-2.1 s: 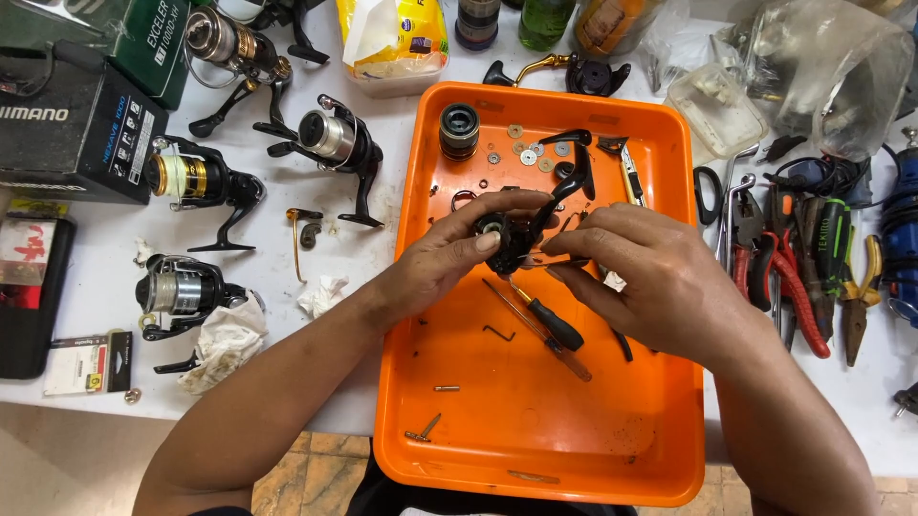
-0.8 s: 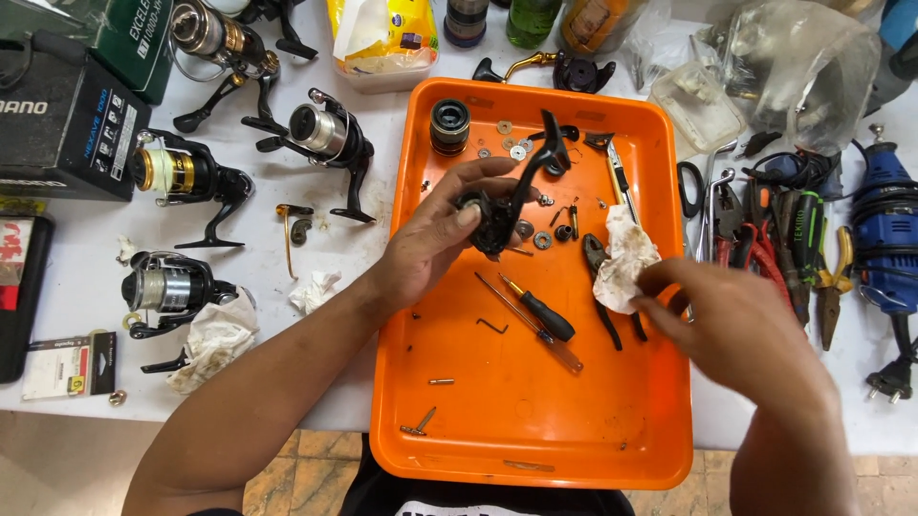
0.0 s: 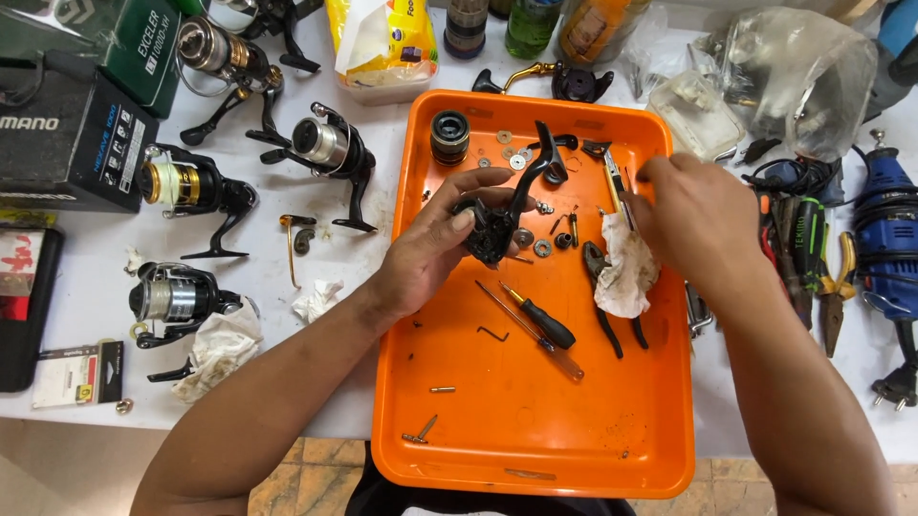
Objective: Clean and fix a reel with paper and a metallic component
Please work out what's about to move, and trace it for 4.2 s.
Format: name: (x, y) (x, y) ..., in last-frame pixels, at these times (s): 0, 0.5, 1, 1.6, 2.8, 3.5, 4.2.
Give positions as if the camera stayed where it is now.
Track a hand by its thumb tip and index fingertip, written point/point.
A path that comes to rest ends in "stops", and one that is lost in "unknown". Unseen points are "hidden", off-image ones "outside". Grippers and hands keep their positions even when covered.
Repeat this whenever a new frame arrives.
black fishing reel body: (501, 225) (503, 232) (513, 246) (577, 293) (556, 395) stops
stained white paper tissue: (625, 268) (609, 285) (630, 291) (642, 306) (535, 261) (537, 259) (523, 275)
left hand: (470, 216)/(506, 179) (473, 224)/(510, 179) (487, 227)/(524, 196) (491, 232)/(532, 202) (526, 267)/(526, 257) (504, 247)/(508, 254) (489, 254)/(480, 255)
right hand: (625, 194)/(648, 181) (620, 260)/(643, 252) (655, 250)/(623, 234) (653, 225)/(650, 266) (560, 216)/(543, 202) (576, 270)/(573, 174) (568, 282)/(550, 234)

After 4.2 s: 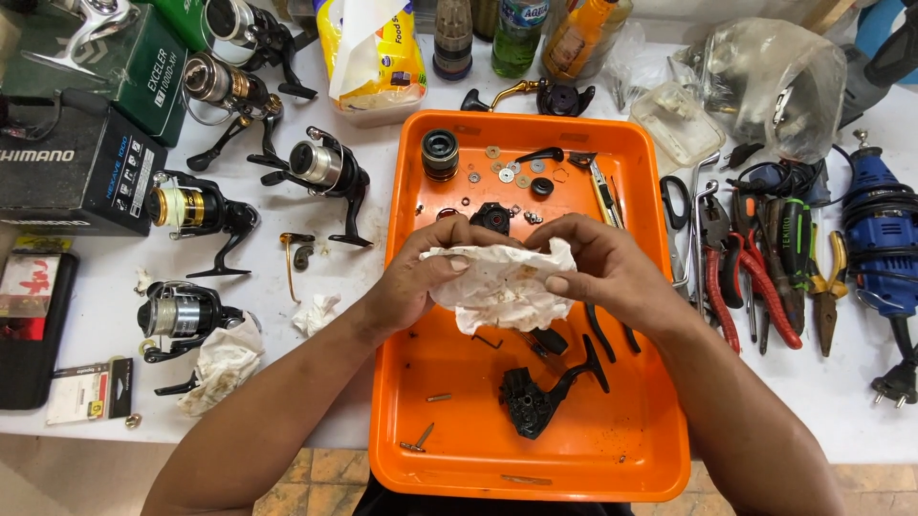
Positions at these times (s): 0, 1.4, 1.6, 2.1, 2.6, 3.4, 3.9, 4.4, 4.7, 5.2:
stained white paper tissue: (501, 284) (501, 257) (497, 248) (475, 226) (515, 304) (490, 254) (476, 245) (478, 251) (471, 248) (508, 332)
left hand: (463, 264)/(457, 266) (494, 264)/(502, 258) (482, 247)/(486, 245) (417, 199)/(426, 195) (507, 284)/(514, 270) (453, 231)/(469, 229) (429, 218)/(443, 215) (435, 237)/(446, 228) (427, 226)/(439, 218) (515, 299)/(517, 290)
right hand: (543, 289)/(526, 244) (534, 283)/(524, 237) (549, 264)/(550, 249) (564, 246)/(562, 253) (548, 278)/(533, 244) (530, 288)/(525, 282) (532, 299)/(541, 307) (519, 309)/(527, 326) (522, 319)/(516, 321) (544, 287)/(532, 276)

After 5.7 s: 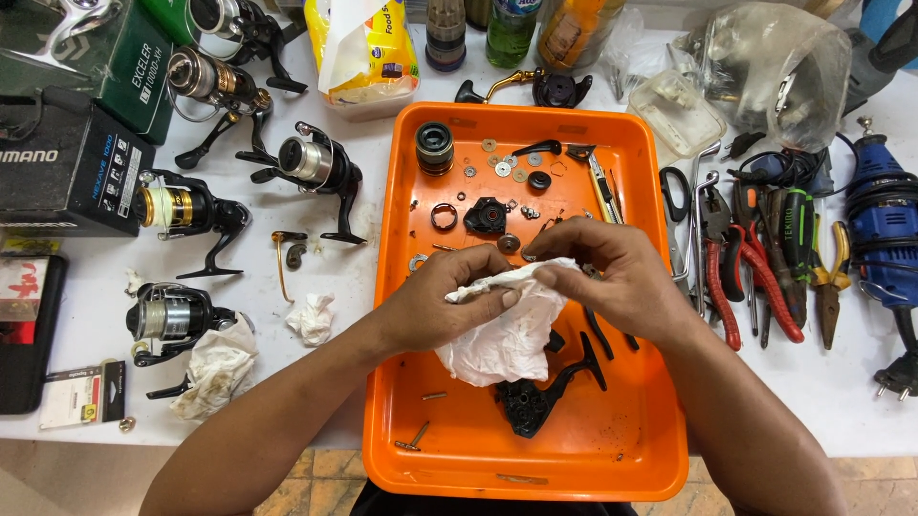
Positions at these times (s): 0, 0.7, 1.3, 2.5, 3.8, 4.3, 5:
stained white paper tissue: (502, 327) (509, 326) (466, 240) (447, 227) stops
left hand: (511, 300)/(513, 290) (518, 303)/(515, 297) (438, 206)/(440, 208) (407, 187)/(406, 194) (411, 190)/(410, 196) stops
right hand: (533, 271)/(527, 254) (539, 252)/(538, 249) (526, 278)/(522, 271) (601, 224)/(590, 232) (689, 215)/(690, 185) (692, 243)/(720, 194) (696, 224)/(708, 195)

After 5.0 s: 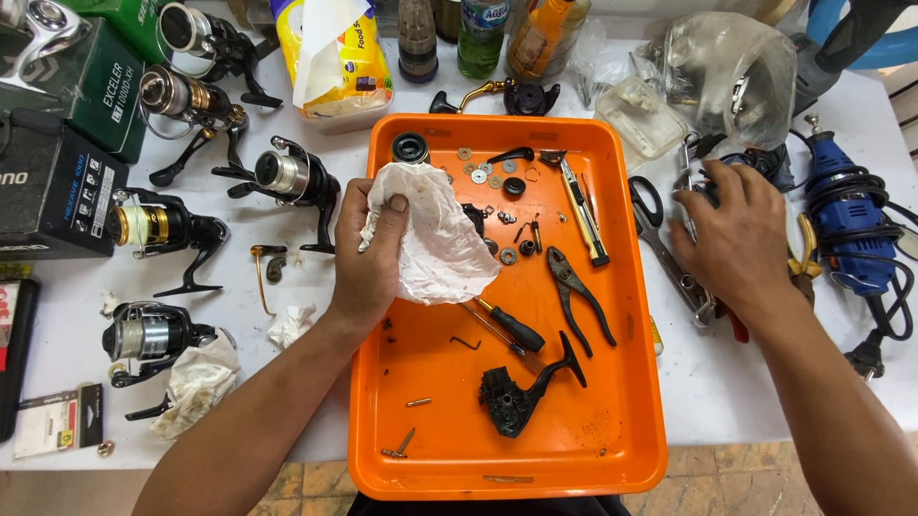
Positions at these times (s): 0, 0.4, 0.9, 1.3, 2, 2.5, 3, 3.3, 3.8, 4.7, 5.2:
stained white paper tissue: (432, 238) (429, 236) (431, 235) (434, 235) (426, 231) (418, 219) (401, 205) (389, 203) (358, 189) (370, 201) (373, 202)
black-handled scissors: (651, 236) (652, 230) (671, 231) (691, 207) (755, 277) (791, 311) (615, 250) (577, 234) (565, 261) (509, 263) (514, 269)
left hand: (399, 200)/(398, 205) (406, 197)/(403, 207) (402, 196)/(401, 206) (405, 198)/(402, 203) (396, 190)/(399, 197) (372, 183)/(374, 182) (337, 172)/(332, 137) (323, 174)/(311, 139) (273, 168)/(260, 128) (305, 180)/(276, 140) (318, 180)/(285, 143)
right hand: (670, 222)/(680, 193) (626, 211)/(647, 201) (650, 191)/(673, 192) (688, 174)/(748, 118) (802, 299)/(812, 267) (880, 407)/(829, 365) (621, 304)/(623, 249) (576, 286)/(577, 263) (571, 327)/(569, 257) (519, 307)/(539, 277) (521, 312)/(542, 281)

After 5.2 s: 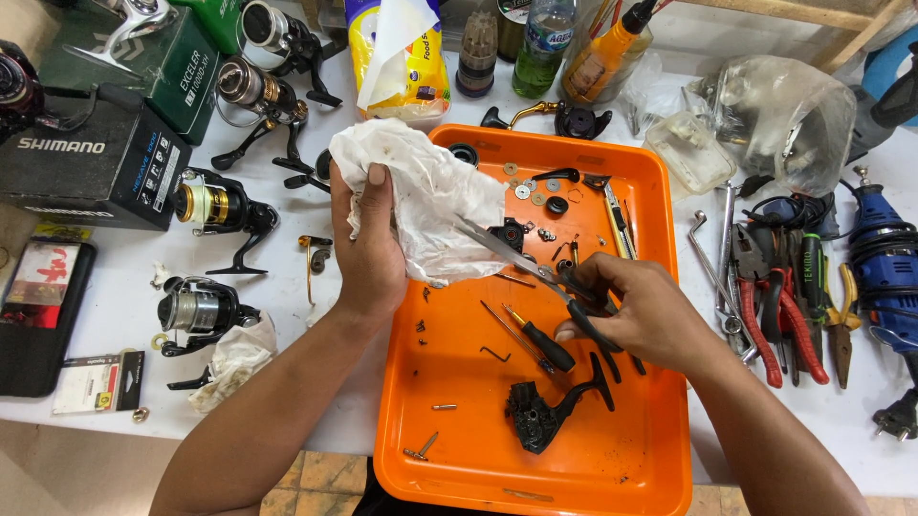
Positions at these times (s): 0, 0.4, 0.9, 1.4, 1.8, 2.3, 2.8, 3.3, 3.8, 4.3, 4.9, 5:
stained white paper tissue: (427, 201) (452, 226) (473, 235) (469, 234) (477, 244) (504, 273) (503, 281) (489, 326) (470, 314) stops
black-handled scissors: (552, 281) (545, 275) (535, 270) (534, 268) (533, 270) (535, 260) (535, 267) (552, 297) (697, 216) (659, 201) (648, 190) (648, 190)
left hand: (382, 174)/(352, 137) (416, 203)/(382, 165) (428, 222)/(427, 200) (431, 222)/(416, 186) (449, 222)/(456, 193) (487, 255)/(492, 257) (487, 261)/(491, 258) (501, 276)/(524, 240) (477, 267)/(496, 233) stops
right hand: (554, 325)/(576, 297) (547, 329)/(564, 283) (531, 314)/(552, 276) (536, 307)/(560, 287) (529, 323)/(554, 284) (533, 317)/(559, 280) (536, 307)/(564, 289) (547, 362)/(555, 319) (688, 264)/(715, 244) (665, 235)/(700, 222) (651, 225)/(669, 218) (654, 226)/(670, 222)

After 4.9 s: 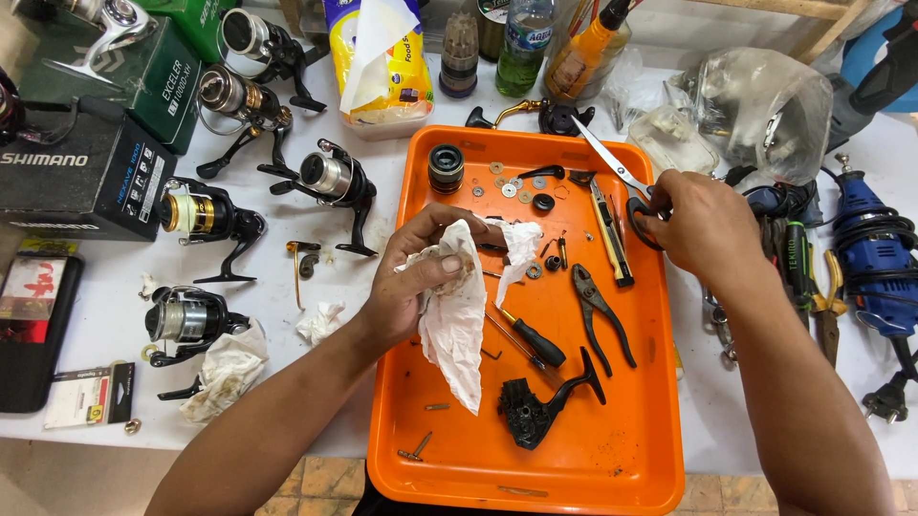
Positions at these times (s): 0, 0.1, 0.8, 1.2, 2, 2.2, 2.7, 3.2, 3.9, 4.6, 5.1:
stained white paper tissue: (452, 315) (454, 315) (495, 295) (787, 194) (755, 222) stops
narrow white paper strip: (518, 251) (519, 251) (520, 219) (504, 257) (524, 302) (532, 292) (568, 249) (565, 241) (569, 334) (539, 326) (514, 278)
left hand: (457, 266)/(479, 227) (459, 266)/(481, 228) (437, 252)/(478, 210) (433, 255)/(467, 239) (525, 312)/(520, 254) (518, 301)/(524, 258) (506, 277)/(507, 243) (489, 258)/(486, 221) (530, 358)/(544, 307) (525, 347)/(573, 278) (506, 302)/(530, 229)
right hand: (640, 220)/(658, 212) (643, 221)/(659, 216) (534, 337)/(543, 349) (824, 217)/(826, 234) (561, 263)/(557, 256) (579, 250)/(574, 238) (650, 222)/(653, 217) (654, 220)/(655, 212) (597, 290)/(579, 280) (593, 260)/(581, 237) (646, 221)/(658, 190)

